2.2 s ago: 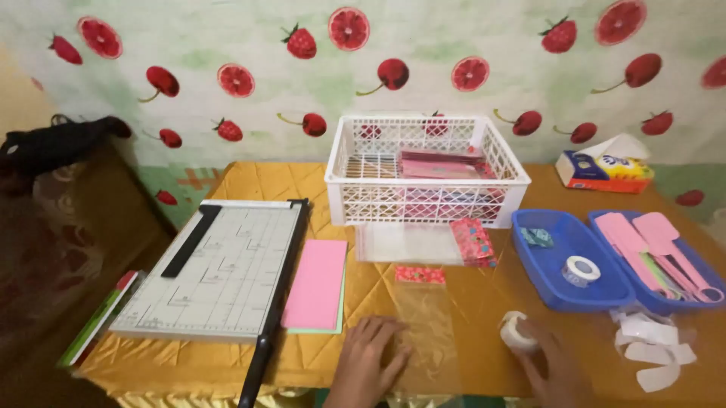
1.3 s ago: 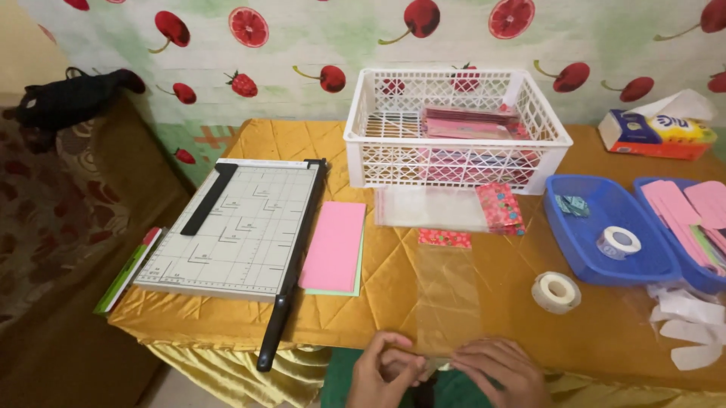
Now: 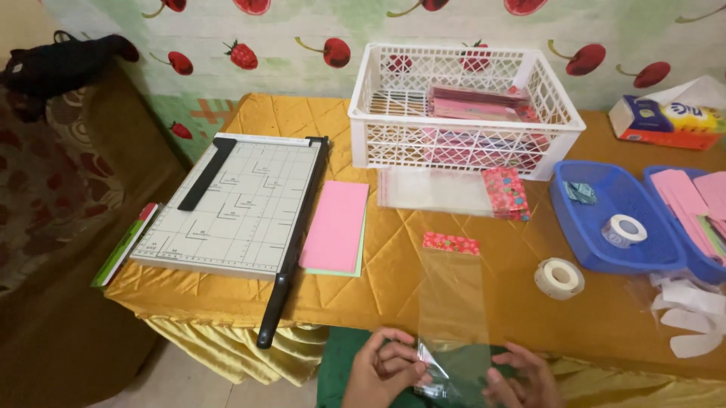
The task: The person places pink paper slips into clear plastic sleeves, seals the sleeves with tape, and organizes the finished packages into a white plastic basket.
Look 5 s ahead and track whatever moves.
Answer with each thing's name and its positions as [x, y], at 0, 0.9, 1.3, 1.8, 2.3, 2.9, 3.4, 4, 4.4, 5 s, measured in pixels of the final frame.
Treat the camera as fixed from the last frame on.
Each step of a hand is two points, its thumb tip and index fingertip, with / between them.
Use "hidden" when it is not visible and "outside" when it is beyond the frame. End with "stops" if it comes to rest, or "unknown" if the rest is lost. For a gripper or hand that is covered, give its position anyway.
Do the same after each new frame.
clear plastic sleeve with red patterned header: [453, 312] [453, 289] [454, 281] [452, 273] stops
pink paper slip: [336, 226] [336, 226] [336, 226] [333, 227] [334, 228] [375, 277] [349, 351] [428, 367] [390, 392] outside
left hand: [424, 365]/[412, 347] [438, 314]/[437, 294] [395, 272]/[389, 247] [319, 279]/[321, 270] [315, 292]/[319, 281] [364, 328]/[361, 308] [347, 364]/[343, 341] [405, 369]/[393, 386] [370, 396]/[359, 390] [398, 406]/[413, 397]
right hand: [490, 371]/[508, 346] [472, 361]/[499, 335] [453, 277]/[454, 258] [329, 274]/[332, 263] [355, 250]/[349, 240] [399, 318]/[403, 300] [452, 372]/[438, 356] [445, 401]/[446, 406] [459, 364]/[448, 353] [451, 362]/[453, 350]

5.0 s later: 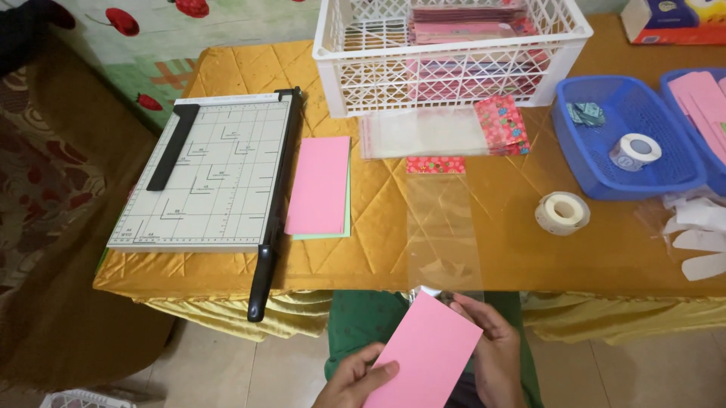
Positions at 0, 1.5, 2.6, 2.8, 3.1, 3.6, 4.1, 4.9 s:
clear plastic sleeve with red patterned header: [441, 229] [452, 231] [455, 240] [455, 241] [457, 239] [452, 237] [453, 237] [431, 229]
pink paper slip: [420, 363] [409, 382] hidden hidden [437, 357] [424, 362] [425, 358] [377, 329]
left hand: [398, 363]/[414, 350] [387, 387]/[402, 373] unknown
right hand: [452, 311]/[454, 299] [457, 316]/[454, 304] [465, 326]/[453, 301] [456, 312]/[449, 295] [451, 308]/[449, 297] [454, 309]/[453, 292] [455, 312]/[455, 295] [460, 247]/[431, 220]

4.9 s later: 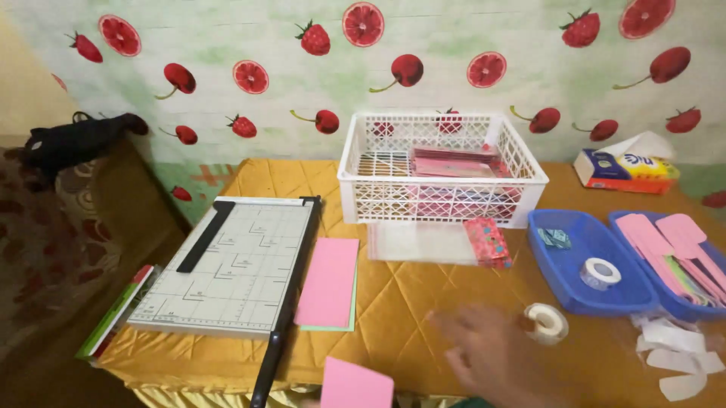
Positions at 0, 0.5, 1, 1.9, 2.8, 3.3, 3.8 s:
clear plastic sleeve with red patterned header: [431, 325] [419, 318] [424, 336] [445, 335] stops
right hand: [455, 345]/[429, 316] [403, 392]/[430, 339] [446, 376]/[435, 347] outside/[434, 401] outside outside outside

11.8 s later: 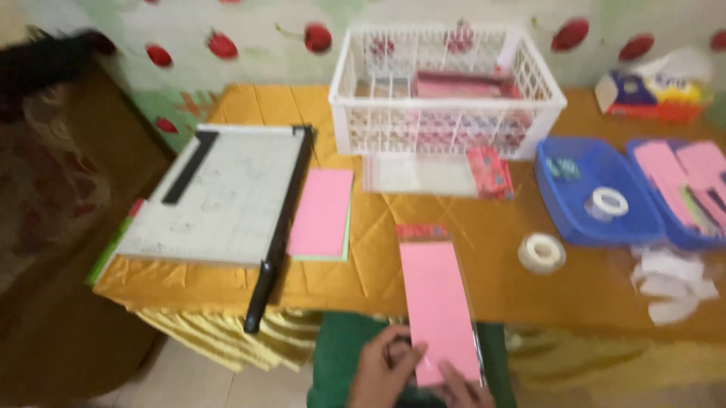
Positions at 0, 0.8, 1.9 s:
clear plastic sleeve with red patterned header: [437, 304] [448, 306] [489, 271]
pink paper slip: [438, 311] [448, 307] [487, 275]
left hand: [424, 347]/[420, 344] [433, 341]/[430, 338] [398, 315]/[395, 303]
right hand: [440, 386]/[441, 368] [445, 356]/[449, 371] [490, 346]/[485, 340]

